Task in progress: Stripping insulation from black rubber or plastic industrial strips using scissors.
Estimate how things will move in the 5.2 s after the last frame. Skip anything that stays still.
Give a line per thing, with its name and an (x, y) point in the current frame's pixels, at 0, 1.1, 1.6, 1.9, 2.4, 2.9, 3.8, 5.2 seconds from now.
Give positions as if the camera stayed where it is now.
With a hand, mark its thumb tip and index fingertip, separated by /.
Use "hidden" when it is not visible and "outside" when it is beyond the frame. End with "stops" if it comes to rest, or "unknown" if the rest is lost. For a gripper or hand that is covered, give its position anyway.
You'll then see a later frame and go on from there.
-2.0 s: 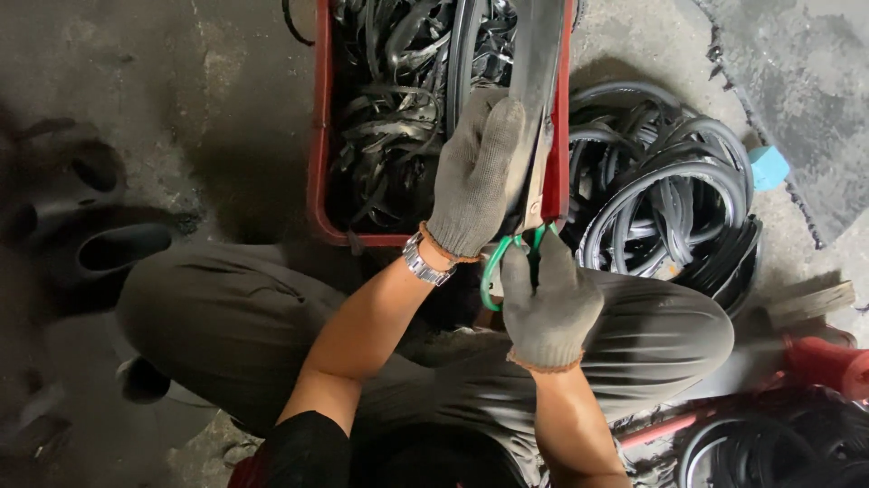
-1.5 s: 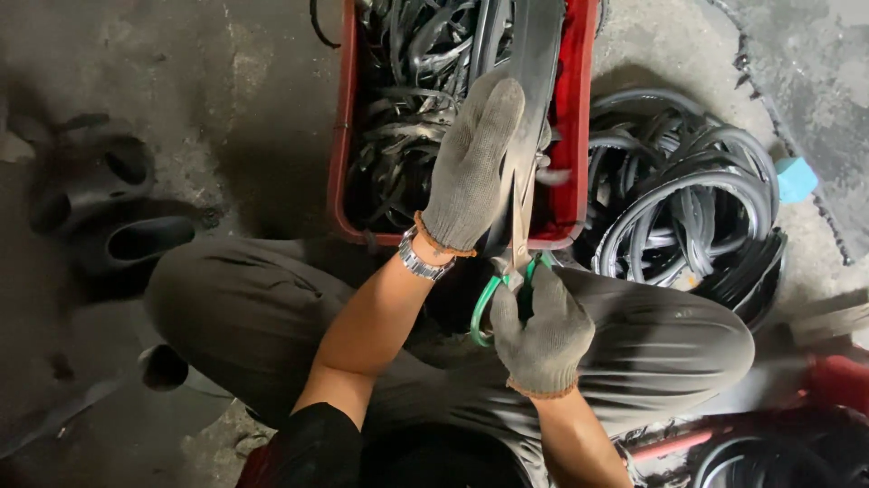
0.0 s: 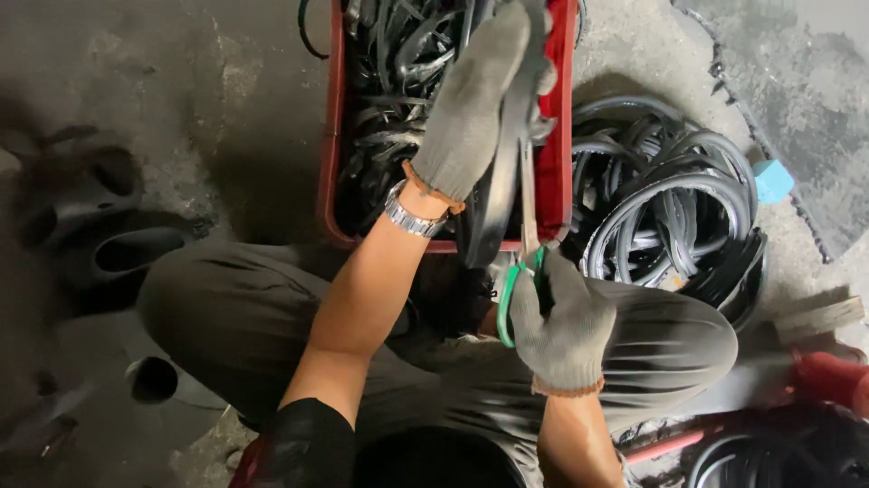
green-handled scissors: (530, 248) (518, 234) (520, 229) (540, 211) (522, 259) (531, 237) (532, 259) (518, 217)
black rubber strip loop: (516, 102) (535, 85) (529, 90) (540, 90) (524, 91) (525, 88) (534, 97) (517, 83)
left hand: (498, 27)/(549, 39) (515, 111)/(557, 94) (509, 118)/(550, 101) (519, 135)/(533, 132) (507, 117)/(543, 92) (516, 124)/(543, 106) (510, 30)/(552, 51) (500, 113)/(501, 85)
right hand: (525, 269)/(538, 249) (504, 250)/(533, 243) (503, 247)/(533, 237) (523, 233)/(537, 244) (510, 278)/(527, 266) (511, 260)/(542, 253) (519, 285)/(537, 271) (497, 238)/(526, 243)

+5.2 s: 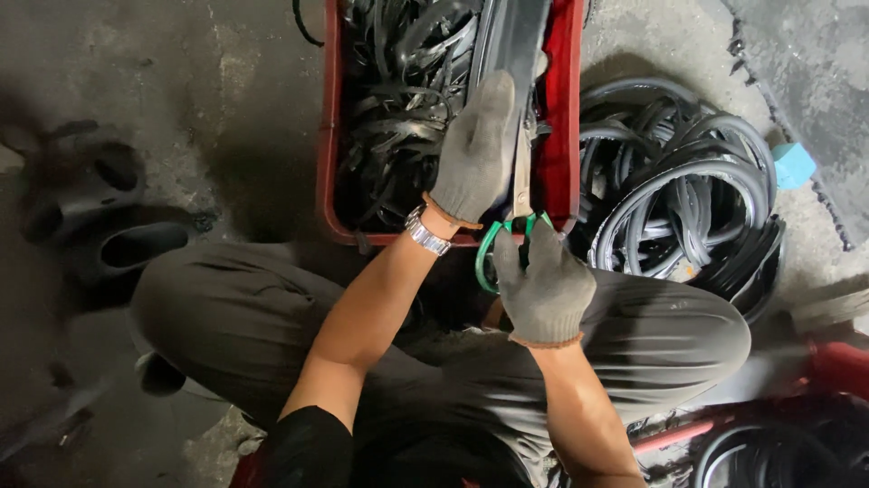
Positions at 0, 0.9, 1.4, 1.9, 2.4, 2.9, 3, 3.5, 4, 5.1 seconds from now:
green-handled scissors: (521, 209) (549, 187) (524, 237) (539, 188) (529, 238) (548, 229) (536, 226) (524, 215) (526, 202) (541, 200)
black rubber strip loop: (519, 68) (545, 73) (530, 71) (528, 68) (533, 69) (587, 52) (571, 53) (543, 57) (535, 60) (568, 51)
left hand: (501, 100)/(503, 71) (520, 122)/(530, 97) (505, 103)/(533, 94) (513, 113)/(528, 101) (507, 36)/(554, 48) (581, 52)/(592, 22) (547, 64)/(580, 93) (515, 111)/(520, 88) (509, 107)/(535, 127) (552, 26)/(558, 1)
right hand: (500, 231)/(530, 236) (534, 207)/(545, 220) (513, 256)/(535, 245) (521, 214)/(543, 225) (518, 258)/(539, 250) (529, 248)/(551, 244) (516, 248)/(541, 237) (501, 236)/(533, 231) (504, 222)/(534, 224) (518, 219)/(541, 202)

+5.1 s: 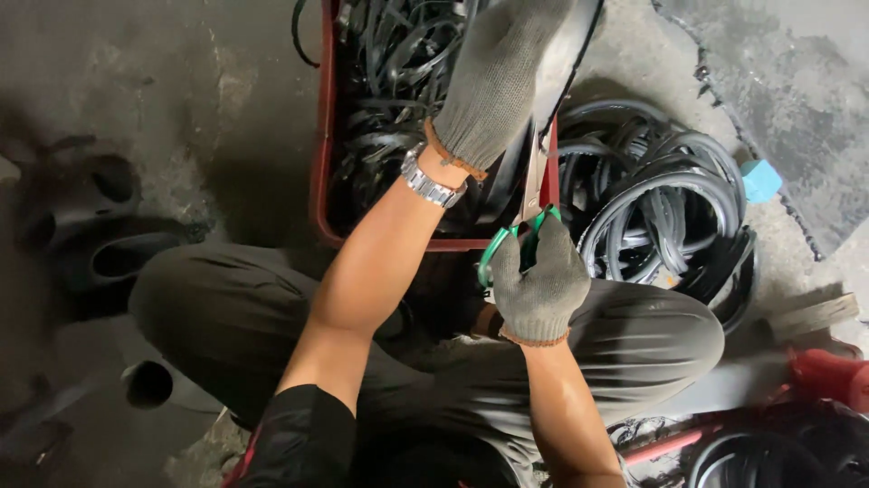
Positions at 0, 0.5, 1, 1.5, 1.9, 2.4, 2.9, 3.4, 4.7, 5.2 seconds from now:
green-handled scissors: (530, 210) (513, 239) (501, 217) (505, 218) (505, 219) (508, 223) (509, 228) (519, 213) (515, 249) (524, 231)
black rubber strip loop: (554, 75) (544, 77) (521, 86) (525, 91) (519, 93) (518, 93) (525, 92) (535, 92) (519, 101) (532, 102)
left hand: (540, 51)/(544, 30) (518, 91)/(534, 64) (497, 89)/(513, 69) (499, 98)/(536, 106) (493, 103)/(534, 101) (494, 121)/(507, 98) (499, 128)/(515, 103) (507, 121)/(536, 138) (492, 117)/(520, 109) (504, 127)/(520, 118)
right hand: (509, 228)/(529, 212) (497, 257)/(517, 247) (479, 236)/(515, 225) (480, 235)/(523, 221) (484, 234)/(524, 220) (492, 239)/(523, 226) (491, 239)/(522, 236) (495, 226)/(527, 220) (495, 269)/(520, 259) (501, 252)/(531, 246)

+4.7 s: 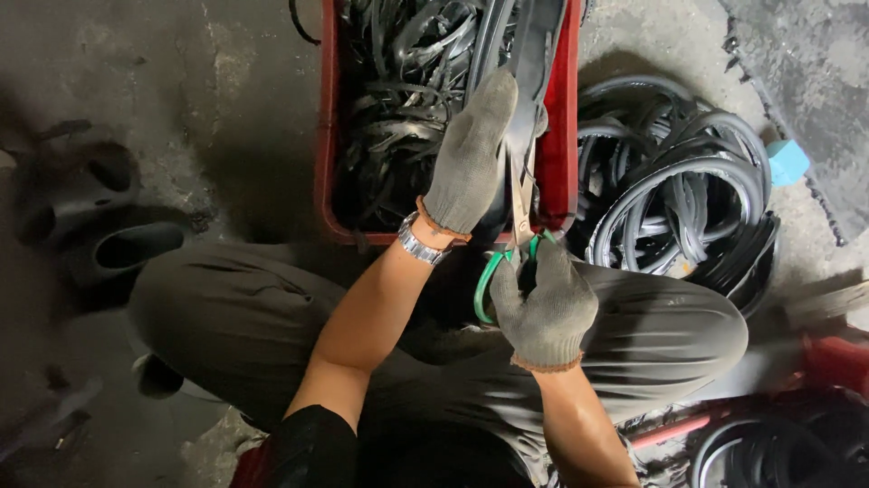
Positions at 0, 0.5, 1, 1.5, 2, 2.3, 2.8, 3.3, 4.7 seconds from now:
green-handled scissors: (523, 236) (533, 217) (544, 191) (543, 219) (527, 211) (528, 204) (538, 215) (535, 220) (528, 230)
black rubber strip loop: (530, 75) (544, 76) (536, 71) (546, 69) (529, 68) (523, 68) (525, 83) (565, 71) (542, 74)
left hand: (501, 93)/(530, 84) (513, 103)/(529, 94) (512, 101)/(541, 112) (517, 110)/(528, 80) (510, 106)/(532, 97) (504, 106)/(521, 84) (497, 17)/(523, 32) (553, 46)/outside (520, 95)/(539, 70)
right hand: (502, 257)/(528, 246) (509, 239)/(541, 233) (520, 216)/(546, 233) (533, 241)/(543, 235) (505, 236)/(541, 223) (507, 229)/(533, 234) (529, 232)/(539, 233) (506, 239)/(541, 231) (517, 249)/(532, 238)

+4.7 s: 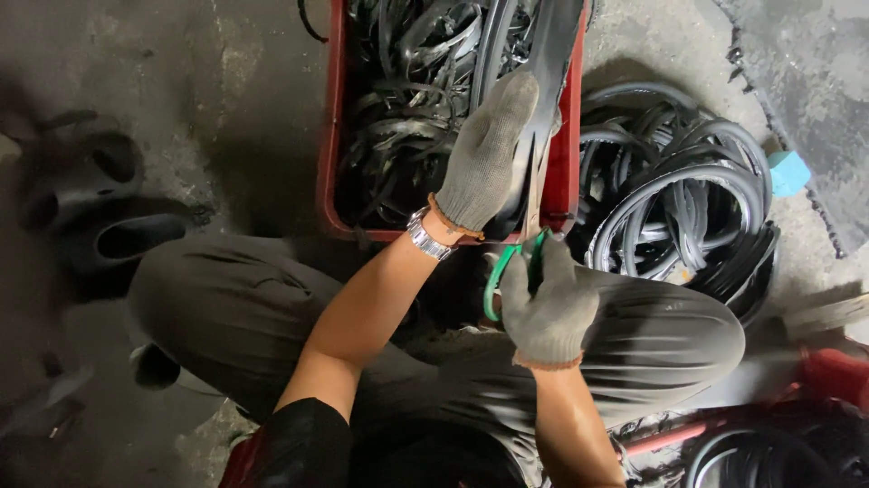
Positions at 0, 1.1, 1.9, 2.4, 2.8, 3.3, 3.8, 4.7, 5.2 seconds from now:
green-handled scissors: (531, 233) (529, 254) (585, 161) (558, 235) (524, 235) (522, 225) (536, 204) (563, 157) (531, 244)
black rubber strip loop: (547, 79) (546, 75) (573, 71) (558, 74) (540, 55) (537, 69) (533, 71) (549, 71) (533, 78)
left hand: (526, 98)/(545, 75) (522, 111)/(550, 109) (546, 119)/(549, 135) (536, 17)/outside (517, 71)/(554, 68) (515, 106)/(552, 85) (512, 105)/(544, 91) (525, 121)/(545, 93) (531, 22)/(558, 48)
right hand: (519, 252)/(534, 241) (520, 275)/(531, 257) (576, 186)/(582, 192) (551, 258)/(553, 236) (514, 250)/(530, 249) (514, 243)/(537, 238) (524, 222)/(537, 223) (554, 183)/(563, 182) (519, 271)/(529, 259)

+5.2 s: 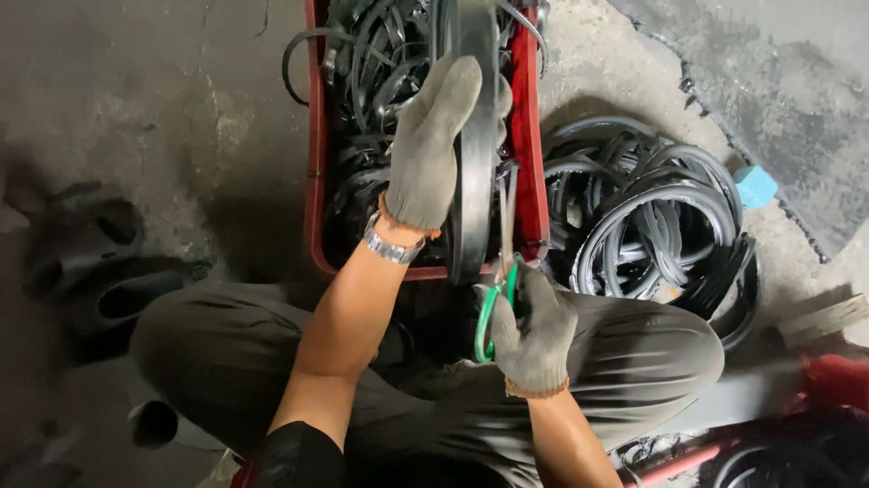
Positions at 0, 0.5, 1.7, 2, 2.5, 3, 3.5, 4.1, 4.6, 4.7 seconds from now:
green-handled scissors: (506, 262) (486, 258) (498, 226) (499, 247) (501, 178) (498, 238) (542, 161) (518, 187) (537, 198) (560, 207)
black rubber strip loop: (478, 115) (475, 105) (488, 108) (492, 113) (481, 106) (488, 106) (491, 107) (362, 101) (473, 80) (506, 117)
left hand: (466, 72)/(499, 89) (454, 111)/(489, 98) (469, 133)/(491, 121) (476, 135)/(493, 119) (472, 135)/(489, 127) (472, 139)/(489, 125) (470, 141)/(477, 146) (285, 60)/(259, 75) (415, 81)/(407, 42) (461, 122)/(471, 79)
right hand: (497, 288)/(506, 276) (476, 280)/(502, 255) (489, 244)/(503, 244) (491, 263)/(509, 259) (487, 198)/(507, 222) (490, 257)/(503, 252) (537, 182)/(540, 197) (519, 206)/(503, 217) (509, 221)/(509, 214) (528, 231)/(521, 215)

